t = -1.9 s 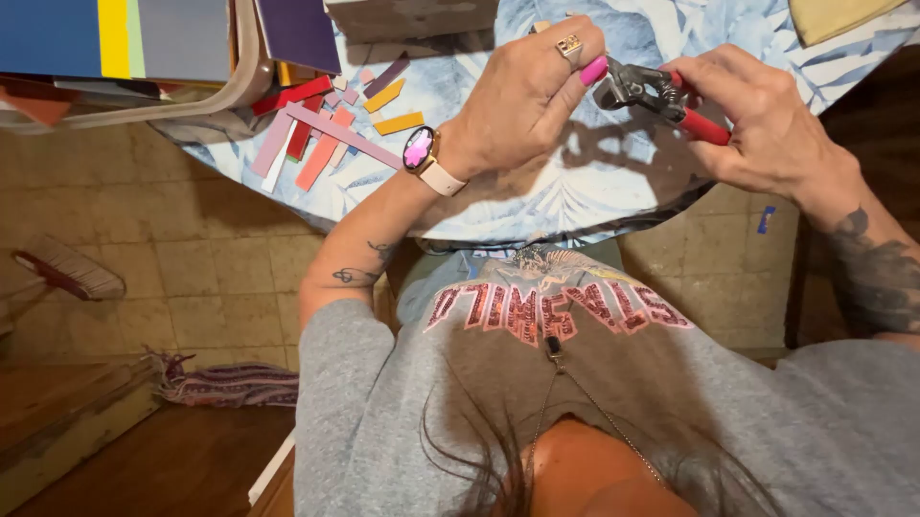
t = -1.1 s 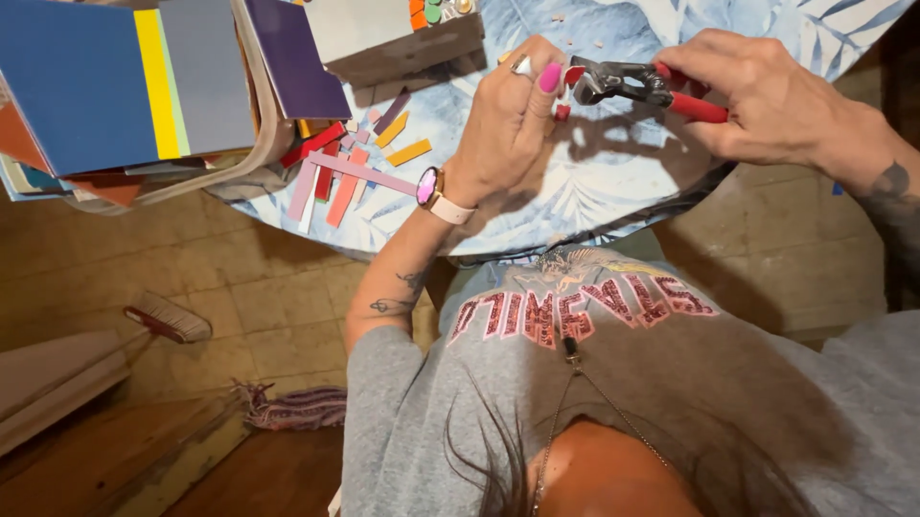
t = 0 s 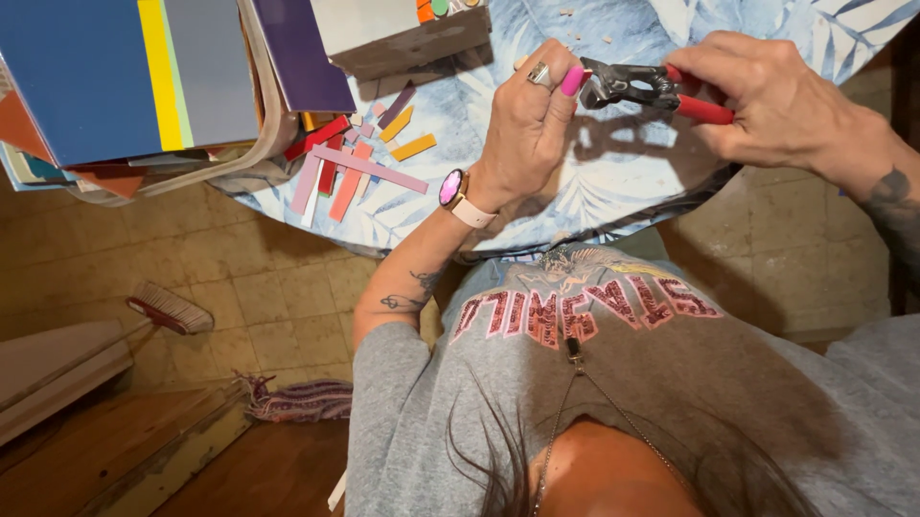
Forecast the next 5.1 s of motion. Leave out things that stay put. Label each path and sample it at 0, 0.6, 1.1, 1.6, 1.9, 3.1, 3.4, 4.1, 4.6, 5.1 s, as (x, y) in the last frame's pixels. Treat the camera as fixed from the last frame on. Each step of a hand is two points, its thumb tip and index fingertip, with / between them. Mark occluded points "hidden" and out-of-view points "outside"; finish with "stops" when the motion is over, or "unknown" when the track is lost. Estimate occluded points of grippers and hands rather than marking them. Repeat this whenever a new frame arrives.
small rounded red tile piece: (586, 73) (585, 74) (581, 81) (574, 81) (576, 78) (571, 85) (566, 87) (563, 84) (570, 92) (568, 94)
left hand: (571, 74)/(571, 102) (571, 71)/(569, 104) (566, 76)/(557, 103) (557, 75)/(558, 102) (561, 75)/(564, 102) (557, 80)/(556, 106) (552, 82)/(555, 112) (546, 79)/(554, 104) (554, 83)/(546, 109) (560, 87)/(551, 103)
right hand: (692, 116)/(668, 73) (685, 115)/(665, 64) (692, 116)/(660, 62) (695, 118)/(663, 62) (697, 115)/(660, 66) (677, 113)/(655, 64) (705, 115)/(666, 71) (685, 109)/(653, 59) (704, 114)/(659, 64) (699, 120)/(661, 69)

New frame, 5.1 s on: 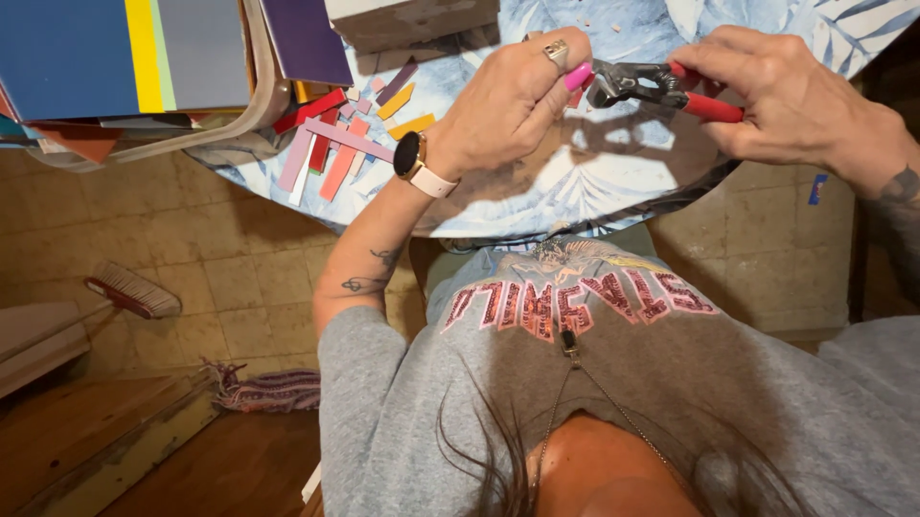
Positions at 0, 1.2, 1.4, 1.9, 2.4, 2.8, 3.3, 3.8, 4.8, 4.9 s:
red-handled tile nippers: (660, 86) (656, 86) (655, 87) (657, 84) (660, 88) (662, 89) (657, 98) outside outside outside
small rounded red tile piece: (589, 78) (588, 76) (586, 77) (585, 80) (583, 87) (587, 89) (592, 54) (599, 2) outside outside
left hand: (583, 69)/(570, 87) (577, 72)/(573, 109) (575, 71)/(572, 108) (571, 72)/(568, 96) (572, 81)/(565, 99) (578, 78)/(569, 98) (578, 93)/(561, 104) outside/(577, 29) outside outside
right hand: (705, 116)/(672, 63) (695, 115)/(670, 68) (710, 113)/(677, 77) (708, 112)/(664, 64) (715, 117)/(679, 73) (717, 114)/(670, 63) (722, 121)/(670, 69) (684, 13)/outside outside outside

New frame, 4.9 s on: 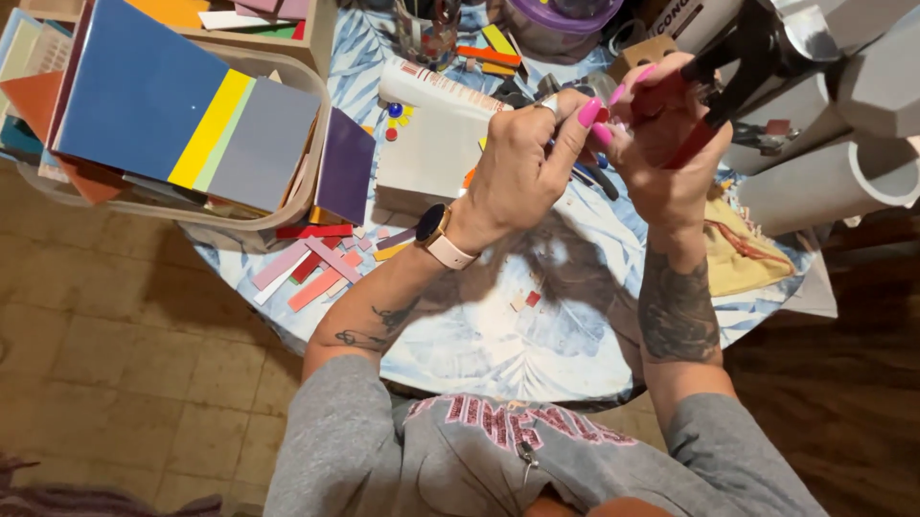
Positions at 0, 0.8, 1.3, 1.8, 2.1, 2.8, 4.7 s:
red-handled tile nippers: (723, 75) (698, 83) (713, 87) (684, 98) (672, 113) (662, 116) (641, 142)
left hand: (590, 110)/(591, 138) (593, 114)/(609, 127) (596, 111)/(607, 126) (598, 124)/(609, 127) (598, 133)/(607, 122) (589, 109)/(601, 128) (578, 127)/(554, 168)
right hand: (591, 122)/(643, 87) (600, 117)/(632, 84) (594, 129)/(648, 82) (601, 126)/(636, 88) (608, 135)/(639, 91) (612, 144)/(650, 83) (658, 178)/(661, 153)

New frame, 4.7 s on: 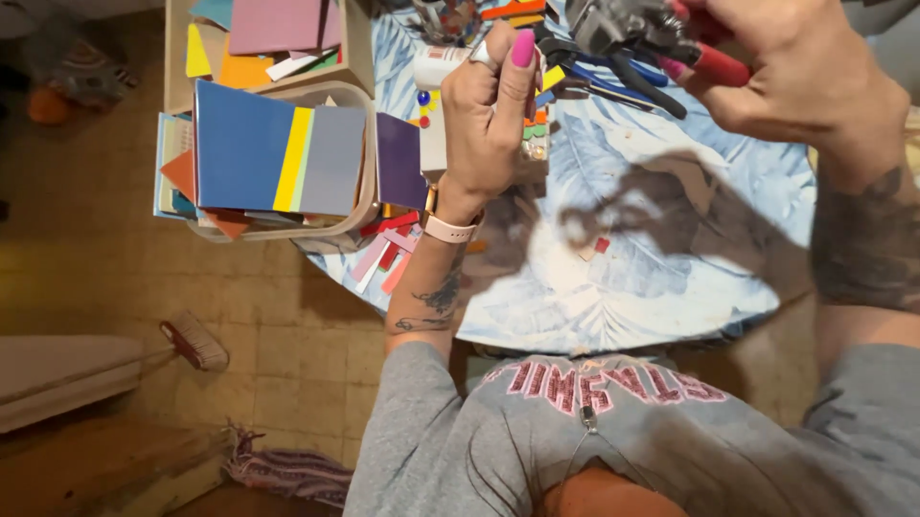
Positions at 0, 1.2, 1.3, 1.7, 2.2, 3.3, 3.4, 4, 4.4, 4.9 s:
red-handled tile nippers: (658, 36) (654, 159) (655, 160) (664, 165) (672, 166) (672, 171) stops
small rounded red tile piece: hidden (584, 167) (585, 168) (592, 173) (601, 178) hidden hidden hidden hidden hidden
left hand: (525, 49)/(531, 95) (572, 163)/(559, 184) (574, 165)/(559, 187) (582, 166)/(566, 188) (592, 169)/(576, 191) (598, 178)/(585, 195) (598, 180)/(587, 193) (597, 183)/(585, 196) (595, 181)/(586, 196) (592, 181)/(575, 201)
right hand: (690, 70)/(685, 40) (665, 191)/(675, 160) (667, 191)/(675, 160) (680, 198)/(677, 163) (683, 199)/(685, 160) (691, 198)/(684, 158) (692, 199)/(684, 158) (689, 201)/(685, 165) stops

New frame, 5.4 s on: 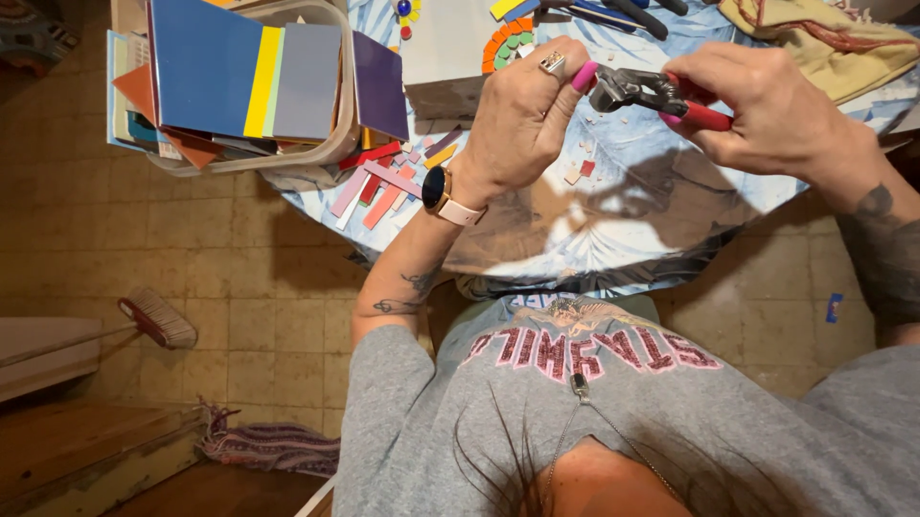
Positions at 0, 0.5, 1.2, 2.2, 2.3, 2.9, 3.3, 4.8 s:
red-handled tile nippers: (658, 95) (649, 91) (557, 48) stops
small rounded red tile piece: hidden hidden (511, 88) (424, 32) (425, 29) (439, 37) (428, 30) (417, 35)
left hand: (585, 70)/(574, 97) (548, 114)/(546, 149) (497, 92)/(495, 112) (401, 57)/(368, 21) (406, 57)/(371, 22) (403, 62)/(385, 33) (401, 59)/(389, 33) (432, 79)/(421, 52)
right hand: (674, 118)/(668, 87) (644, 123)/(679, 82) (524, 119)/(513, 73) (445, 28)/(420, 19) (441, 31)/(417, 17) (451, 32)/(455, 22) (437, 23)/(442, 16) (648, 108)/(656, 124)

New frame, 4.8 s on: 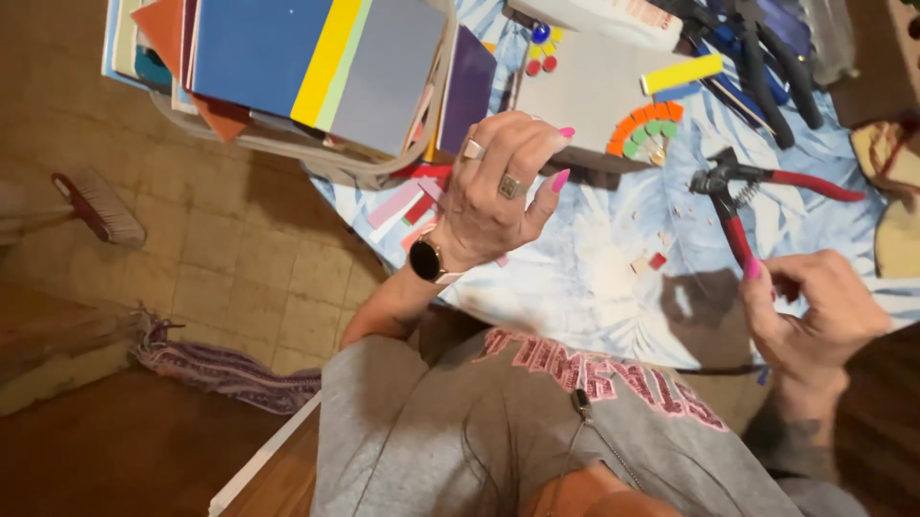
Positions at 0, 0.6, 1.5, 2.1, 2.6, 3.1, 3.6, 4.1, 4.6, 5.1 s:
red-handled tile nippers: (739, 187) (739, 187) (739, 187) (738, 207) (852, 262) (798, 259) (768, 269) (758, 296) (743, 303) (741, 308)
small square red tile piece: (657, 260) (657, 260) (618, 277) (622, 268) (626, 260) (650, 267) (647, 239) (660, 233) (676, 240) (680, 247)
left hand: (557, 169)/(559, 137) (629, 288)/(636, 271) (624, 293)/(632, 273) (639, 312)/(628, 301) (635, 289)/(636, 273) (641, 287)/(653, 286) (645, 258)/(648, 244) (666, 254)/(669, 251) (685, 260)/(683, 258) (691, 267)/(682, 267)
right hand: (758, 254)/(757, 271) (687, 283)/(701, 264) (643, 292)/(644, 282) (706, 214)/(740, 225) (872, 276)/(856, 294) (766, 262)/(767, 253) (736, 267)/(720, 258) (756, 295)/(751, 267) (739, 305)/(735, 266) (728, 305)/(733, 270)

